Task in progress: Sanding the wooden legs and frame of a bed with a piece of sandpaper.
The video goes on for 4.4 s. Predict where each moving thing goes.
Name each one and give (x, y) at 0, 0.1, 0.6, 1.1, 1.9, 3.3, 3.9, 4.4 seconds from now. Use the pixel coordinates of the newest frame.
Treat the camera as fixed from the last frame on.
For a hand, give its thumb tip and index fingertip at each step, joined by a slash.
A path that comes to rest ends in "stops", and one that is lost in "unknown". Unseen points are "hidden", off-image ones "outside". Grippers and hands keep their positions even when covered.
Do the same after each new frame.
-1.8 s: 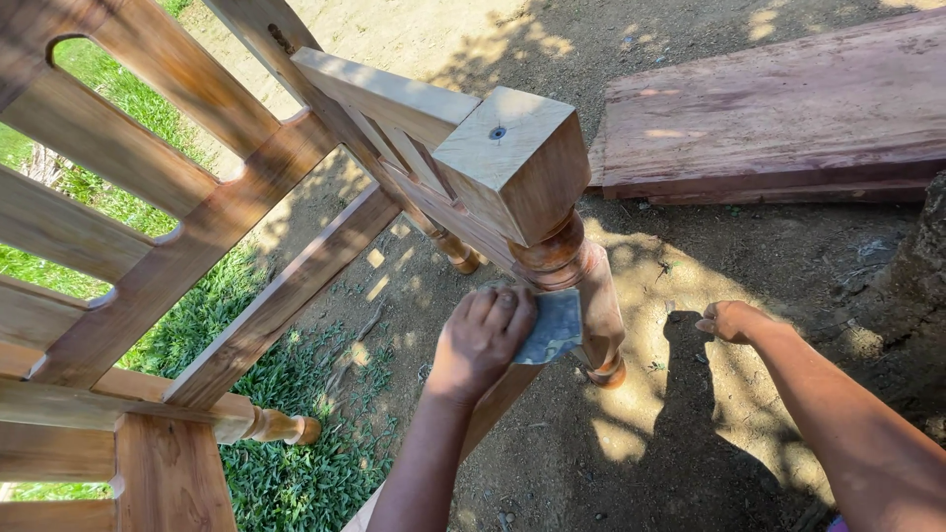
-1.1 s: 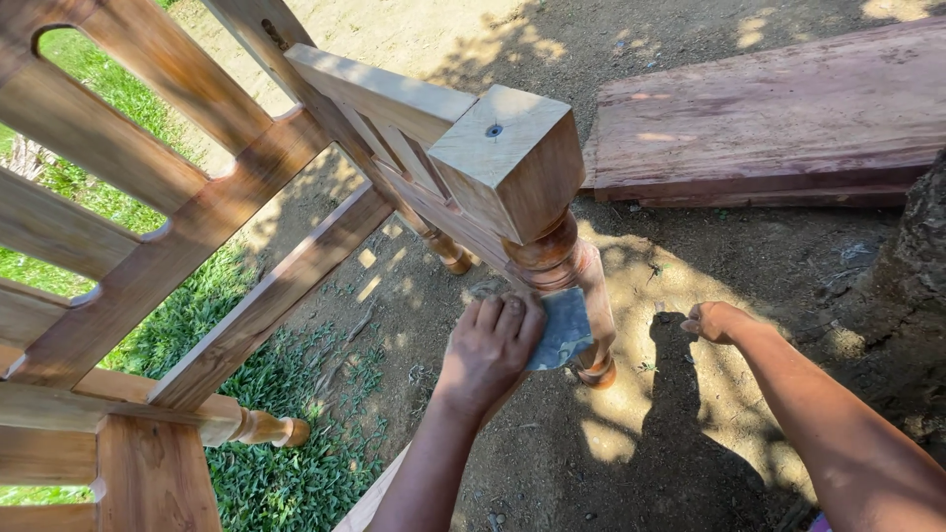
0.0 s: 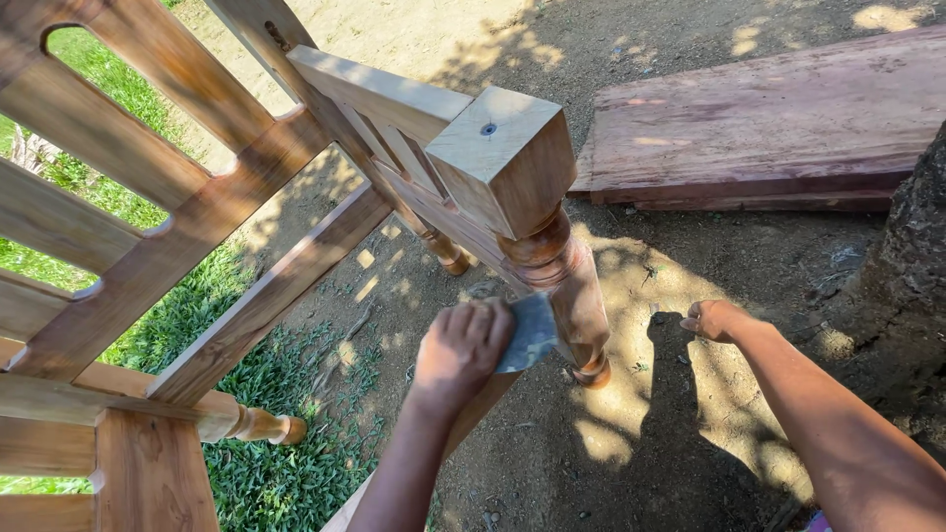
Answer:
folded blue-gray sandpaper: (528, 332) (488, 336) (540, 327) (538, 328) (545, 327) (578, 311) (602, 279) (596, 288)
left hand: (493, 323)/(495, 301) (469, 328)/(472, 307) (506, 321)/(509, 297) (512, 324)/(510, 298) (511, 316)/(516, 294) (546, 307)/(536, 293) (581, 291)/(556, 286) (587, 301)/(553, 294)

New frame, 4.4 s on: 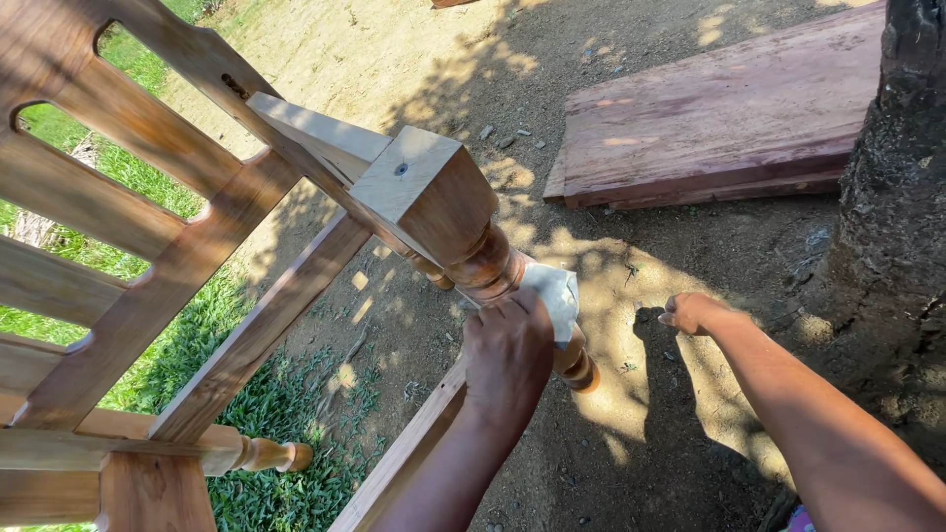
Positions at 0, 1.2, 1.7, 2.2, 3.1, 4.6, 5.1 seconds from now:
folded blue-gray sandpaper: (551, 299) (526, 327) (508, 361) (536, 327) (534, 330) (508, 343) (500, 348)
left hand: (544, 312)/(511, 310) (505, 331)/(485, 325) (475, 351)/(469, 336) (495, 326)/(487, 315) (498, 330)/(491, 327) (480, 350)/(478, 317) (471, 346)/(471, 320)

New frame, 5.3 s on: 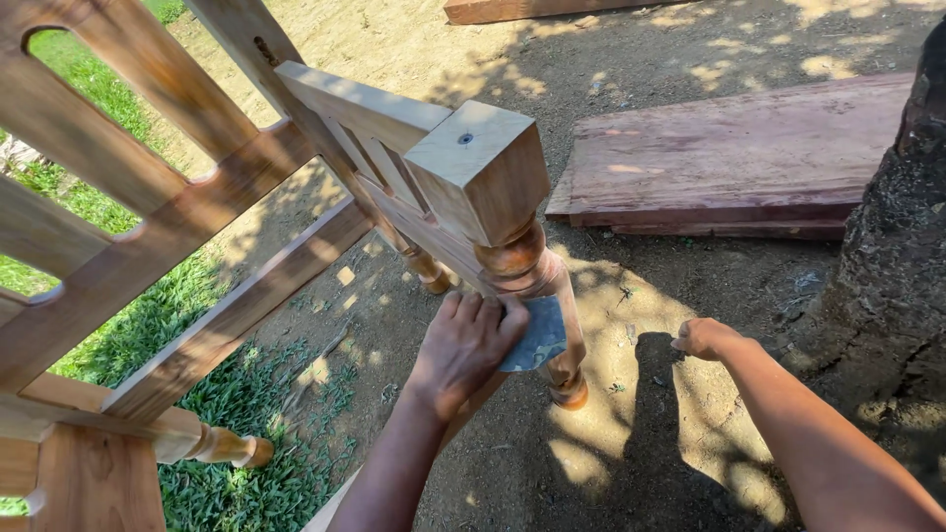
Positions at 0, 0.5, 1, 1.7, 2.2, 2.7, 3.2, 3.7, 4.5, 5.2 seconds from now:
folded blue-gray sandpaper: (538, 332) (387, 308) (467, 256) (465, 283) (460, 288) (474, 282) (463, 263) (463, 223) (467, 248) (467, 242)
left hand: (498, 329)/(505, 306) (408, 326)/(411, 331) (479, 271)/(491, 299) (477, 291)/(491, 316) (476, 299)/(489, 314) (490, 281)/(504, 301) (477, 271)/(489, 292) (481, 241)/(485, 250) (484, 256)/(500, 274) (483, 251)/(497, 271)

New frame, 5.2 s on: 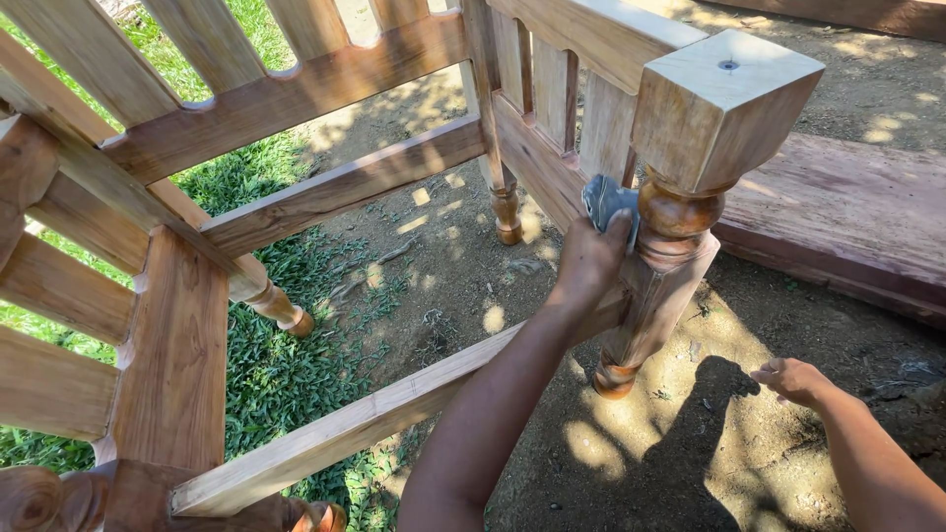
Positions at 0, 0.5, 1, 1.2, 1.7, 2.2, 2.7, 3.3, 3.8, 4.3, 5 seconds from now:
folded blue-gray sandpaper: (609, 205) (611, 206) (609, 229) (614, 213) (595, 200) (596, 226) (595, 230) (532, 264) (518, 312) (479, 231) (487, 300)
left hand: (623, 220)/(627, 245) (630, 216)/(628, 244) (624, 240)/(621, 271) (627, 230)/(624, 262) (609, 213)/(602, 228) (614, 232)/(607, 248) (616, 241)/(617, 260) (549, 282)/(538, 294) (534, 329)/(520, 335) (453, 276)/(413, 208) (482, 310)/(480, 287)
right hand: (745, 372)/(754, 377) (745, 377)/(756, 380) (746, 378)/(757, 380) (744, 380)/(755, 383) (750, 379)/(759, 380) (751, 378)/(760, 382) (745, 382)/(756, 386) (753, 337)/(753, 343) (552, 309)/(554, 251) (493, 247)/(503, 233) (512, 301)/(514, 285)

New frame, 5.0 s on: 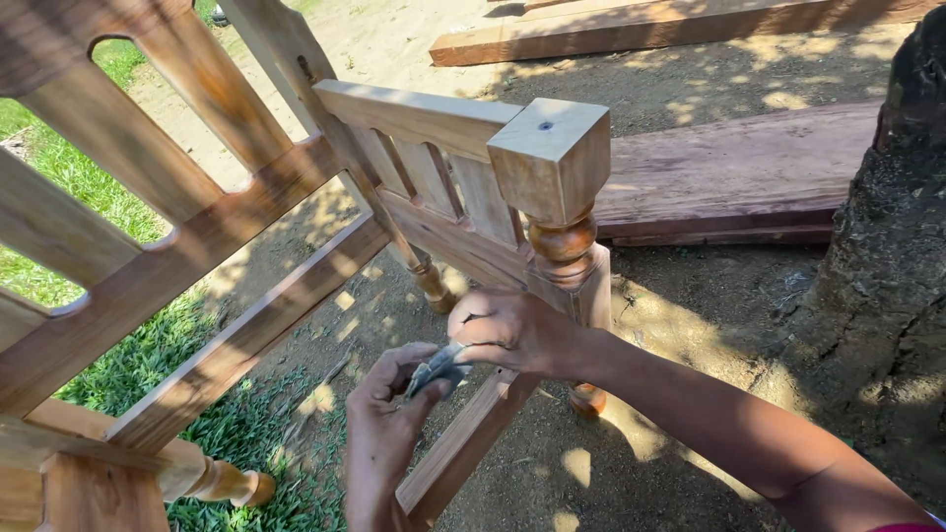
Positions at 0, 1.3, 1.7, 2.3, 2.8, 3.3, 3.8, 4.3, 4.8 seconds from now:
folded blue-gray sandpaper: (439, 369) (578, 301) (589, 297) (602, 300) (591, 300) (604, 299) (605, 297) (591, 306) (502, 308)
left hand: (439, 380)/(429, 359) (571, 306)/(572, 297) (579, 300)/(579, 279) (591, 306)/(593, 285) (589, 307)/(586, 289) (592, 308)/(591, 289) (598, 309)/(596, 290) (581, 314)/(584, 291) (515, 310)/(508, 301)
right hand: (462, 361)/(458, 346) (685, 296)/(684, 298) (687, 316)/(689, 317) (689, 323)/(693, 324) (686, 328)/(690, 328) (685, 330)/(690, 330) (679, 330)/(681, 333) stops

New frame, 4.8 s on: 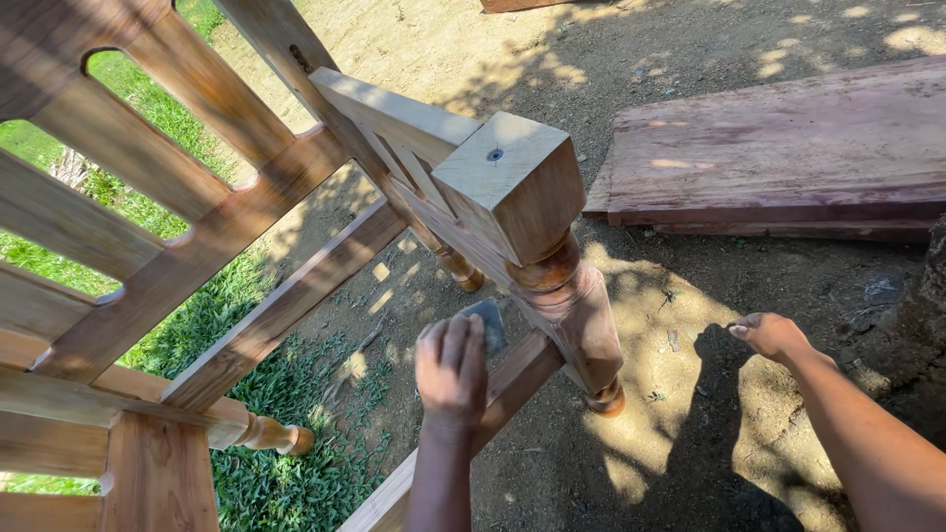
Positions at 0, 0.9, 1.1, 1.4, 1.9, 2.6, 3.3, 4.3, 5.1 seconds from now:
folded blue-gray sandpaper: (485, 327) (551, 333) (491, 333) (544, 338) (484, 365) (400, 381) (394, 423) (537, 311) (526, 264)
left hand: (500, 328)/(492, 320) (548, 331)/(541, 318) (501, 332)/(493, 322) (539, 332)/(531, 322) (482, 354)/(487, 349) (390, 424)/(348, 396) (404, 423)/(392, 408) (525, 312)/(520, 293) (534, 265)/(529, 252)
right hand: (728, 331)/(736, 330) (731, 328)/(741, 328) (737, 329)/(747, 326) (727, 329)/(738, 326) (710, 222)/(713, 246) (428, 384)/(439, 379) (429, 407)/(414, 394) (583, 231)/(569, 191) (584, 244)/(572, 202)

